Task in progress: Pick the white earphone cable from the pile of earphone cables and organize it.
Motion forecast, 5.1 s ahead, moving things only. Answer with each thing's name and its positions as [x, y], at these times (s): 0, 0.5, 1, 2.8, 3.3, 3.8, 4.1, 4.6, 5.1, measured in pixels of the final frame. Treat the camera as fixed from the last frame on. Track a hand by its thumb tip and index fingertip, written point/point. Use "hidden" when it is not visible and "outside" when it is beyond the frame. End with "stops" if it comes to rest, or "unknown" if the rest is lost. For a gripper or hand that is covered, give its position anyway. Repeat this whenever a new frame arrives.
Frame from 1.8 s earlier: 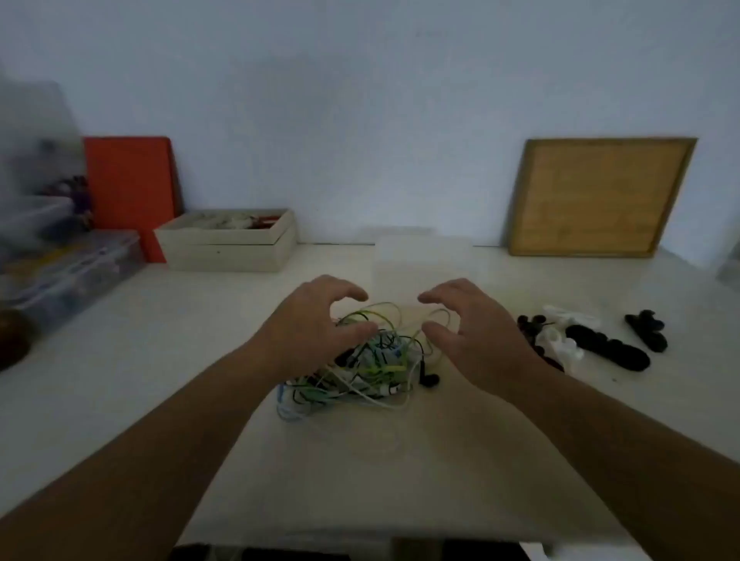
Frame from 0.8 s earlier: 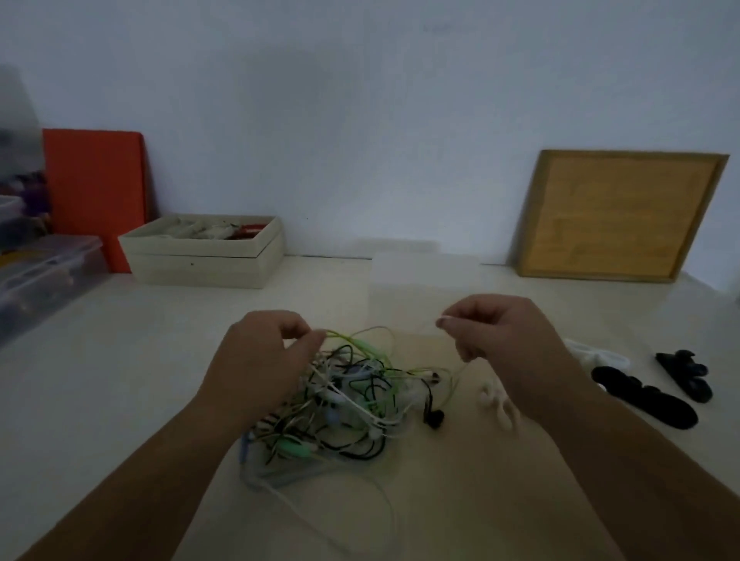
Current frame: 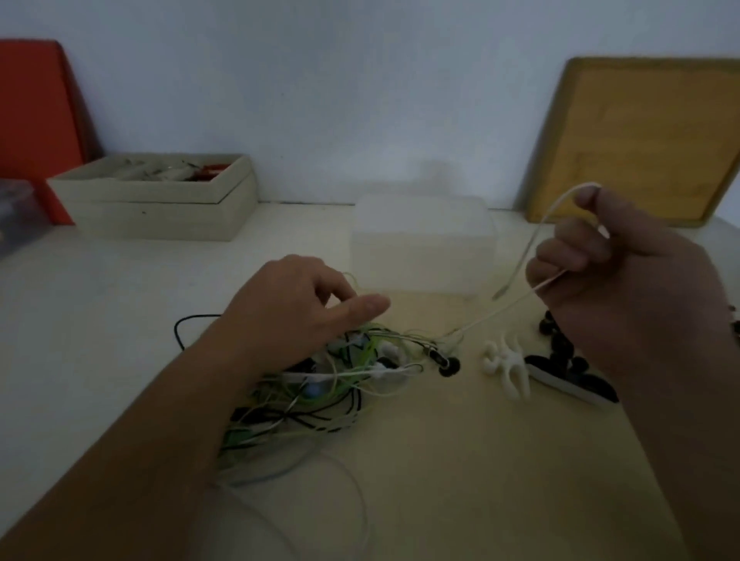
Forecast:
white earphone cable: [515, 301] [514, 303] [466, 293] [418, 266] [457, 293] [500, 322] [461, 331] [383, 308] [492, 226]
tangled bunch of colored earphone cables: [312, 387] [312, 386] [293, 360] [290, 365] [285, 366] [280, 367] [285, 370] [282, 365] [299, 365]
left hand: [393, 294]/[360, 311] [420, 343]/[423, 349] [290, 225]/[298, 262] [300, 226]/[305, 254] unknown
right hand: [586, 195]/[580, 201] [610, 189]/[605, 189] [571, 230]/[563, 249] [464, 264]/[455, 284] unknown

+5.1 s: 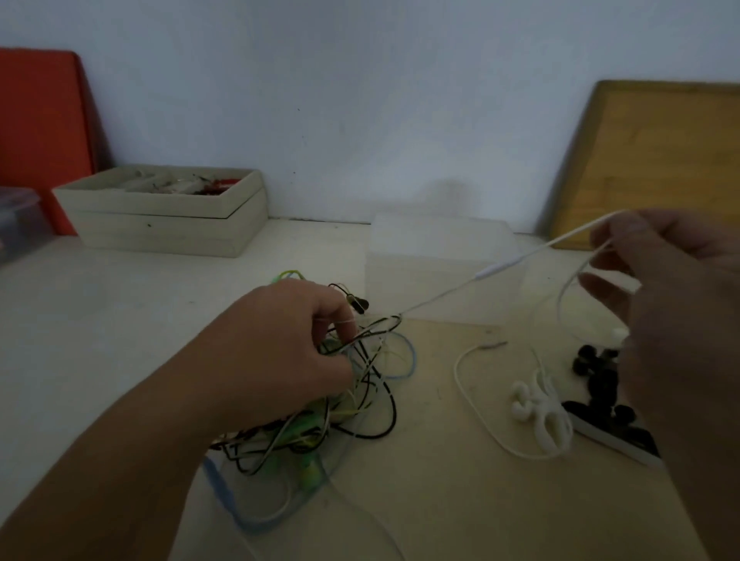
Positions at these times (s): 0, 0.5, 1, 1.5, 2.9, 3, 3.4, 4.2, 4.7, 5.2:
white earphone cable: [532, 254] [461, 362] [437, 291] [528, 229] [444, 276] [440, 304] [441, 305] [577, 228] [579, 173] [607, 236]
tangled bunch of colored earphone cables: [306, 405] [316, 409] [319, 404] [339, 396] [346, 408] [348, 408] [345, 409] [359, 416] [334, 416] [328, 398]
left hand: [354, 361]/[354, 345] [363, 327]/[352, 350] [359, 335]/[368, 315] [360, 252]/[320, 267] [361, 267]/[405, 270] [373, 284]/[417, 277] [348, 275]/[367, 261] [422, 362]/[440, 288] [358, 252]/[373, 305] [265, 266]/[263, 256]
right hand: [620, 201]/[594, 221] [466, 332]/[462, 276] [440, 288]/[429, 280] [606, 205]/[587, 223] [439, 296]/[410, 296] [399, 327]/[408, 331] [400, 334]/[413, 337] [585, 211]/[532, 247] [667, 194]/[579, 217] [664, 220]/[661, 251]

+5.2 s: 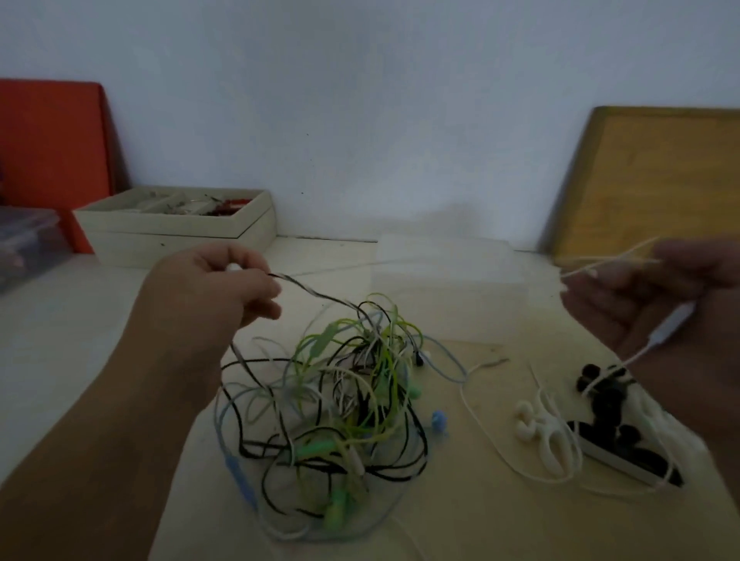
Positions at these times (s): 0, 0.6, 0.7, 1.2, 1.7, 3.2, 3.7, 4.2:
white earphone cable: [601, 264] [515, 460] [515, 460] [434, 322] [498, 247] [546, 283] [504, 321] [526, 317]
tangled bunch of colored earphone cables: [335, 416] [340, 416] [339, 414] [340, 421] [339, 428] [335, 424] [275, 402] [284, 386]
left hand: [276, 287]/[274, 279] [335, 272]/[331, 292] [342, 279]/[338, 298] [332, 336]/[325, 342] [440, 364]/[412, 338] [380, 356]/[397, 354] [298, 329]/[316, 314] [503, 331]/[514, 349]
right hand: [657, 247]/[656, 276] [564, 372]/[557, 327] [525, 325]/[513, 276] [398, 335]/[401, 342] [479, 257]/[480, 262] [533, 264]/[540, 294] [503, 335]/[484, 340] [530, 336]/[528, 345]

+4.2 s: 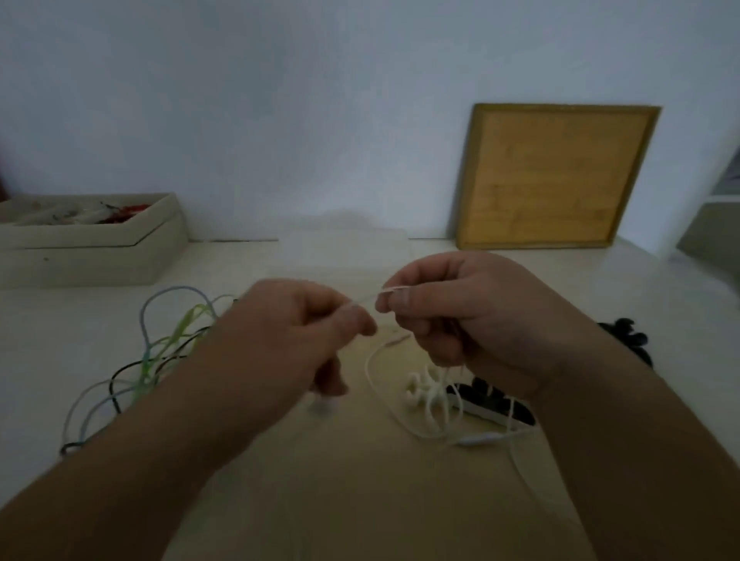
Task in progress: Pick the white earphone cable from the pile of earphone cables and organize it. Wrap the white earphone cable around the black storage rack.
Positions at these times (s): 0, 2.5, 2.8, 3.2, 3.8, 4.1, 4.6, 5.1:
white earphone cable: [399, 295] [512, 249] [488, 251] [482, 255] [425, 273] [385, 298] [377, 312] [372, 299]
black cable storage rack with white backing: [491, 404] [322, 284] [301, 269] [378, 308] [339, 264] [367, 284] [366, 317] [370, 300]
left hand: [365, 308]/[377, 324] [304, 272]/[301, 277] [299, 264]/[292, 271] [348, 298]/[353, 287] [298, 264]/[312, 256] [348, 308]/[339, 285] [343, 303]/[350, 259] [345, 293]/[344, 281]
right hand: [385, 310]/[379, 318] [524, 219]/[526, 233] [486, 213]/[491, 231] [483, 215]/[482, 234] [433, 259]/[436, 269] [380, 284]/[369, 304] [377, 290]/[370, 311] [366, 275]/[375, 296]

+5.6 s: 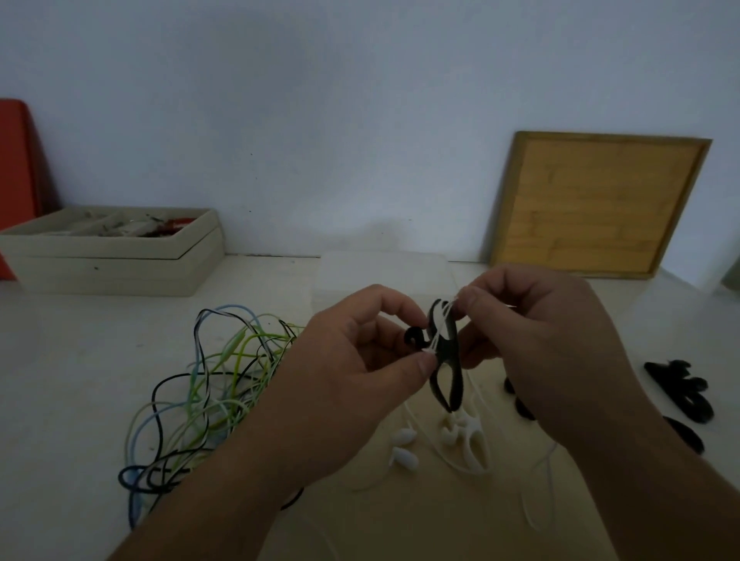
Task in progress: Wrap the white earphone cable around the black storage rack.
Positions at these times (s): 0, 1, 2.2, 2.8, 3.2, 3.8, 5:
white earphone cable: [445, 322] [516, 341] [440, 318] [449, 331] [418, 322] [383, 341] [394, 336]
black cable storage rack with white backing: [442, 353] [418, 403] [416, 349] [427, 359] [416, 328] [379, 296] [369, 280]
left hand: [438, 360]/[436, 333] [406, 391]/[427, 374] [404, 350]/[430, 317] [409, 368]/[436, 326] [399, 343]/[417, 298] [368, 311]/[366, 271] [366, 298]/[357, 263]
right hand: [461, 287]/[454, 308] [677, 253]/[675, 267] [455, 308]/[434, 337] [482, 275]/[498, 315] [424, 321]/[435, 363] [378, 353]/[379, 407] [391, 360]/[391, 388]

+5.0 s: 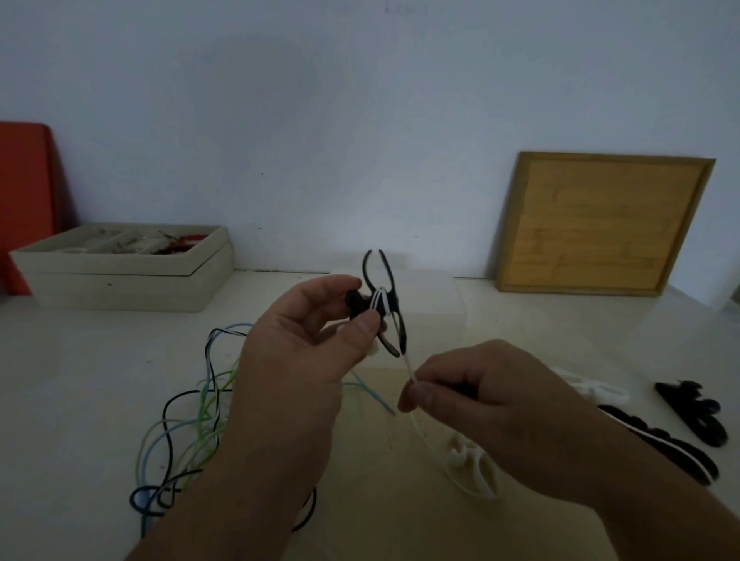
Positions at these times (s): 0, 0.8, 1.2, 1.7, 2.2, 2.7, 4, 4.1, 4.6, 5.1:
white earphone cable: [405, 359] [436, 350] [473, 349] [469, 381] [420, 346] [413, 347] [399, 335] [395, 335] [404, 344] [456, 358]
black cable storage rack with white backing: [380, 303] [406, 331] [452, 375] [459, 401] [417, 336] [406, 328] [391, 319] [386, 319] [397, 328] [427, 370]
left hand: [378, 322]/[369, 286] [400, 345]/[403, 312] [448, 385]/[453, 341] [447, 407]/[457, 376] [406, 342]/[406, 313] [401, 335]/[393, 309] [385, 327]/[375, 302] [382, 326]/[371, 302] [391, 338]/[380, 311] [415, 372]/[428, 360]
right hand: [401, 382]/[401, 410] [448, 367]/[441, 398] [499, 283]/[484, 318] [478, 291]/[467, 316] [413, 378]/[414, 417] [401, 408]/[397, 448] [402, 372]/[403, 422] [398, 375]/[401, 431] [396, 399]/[389, 436] [499, 306]/[474, 304]

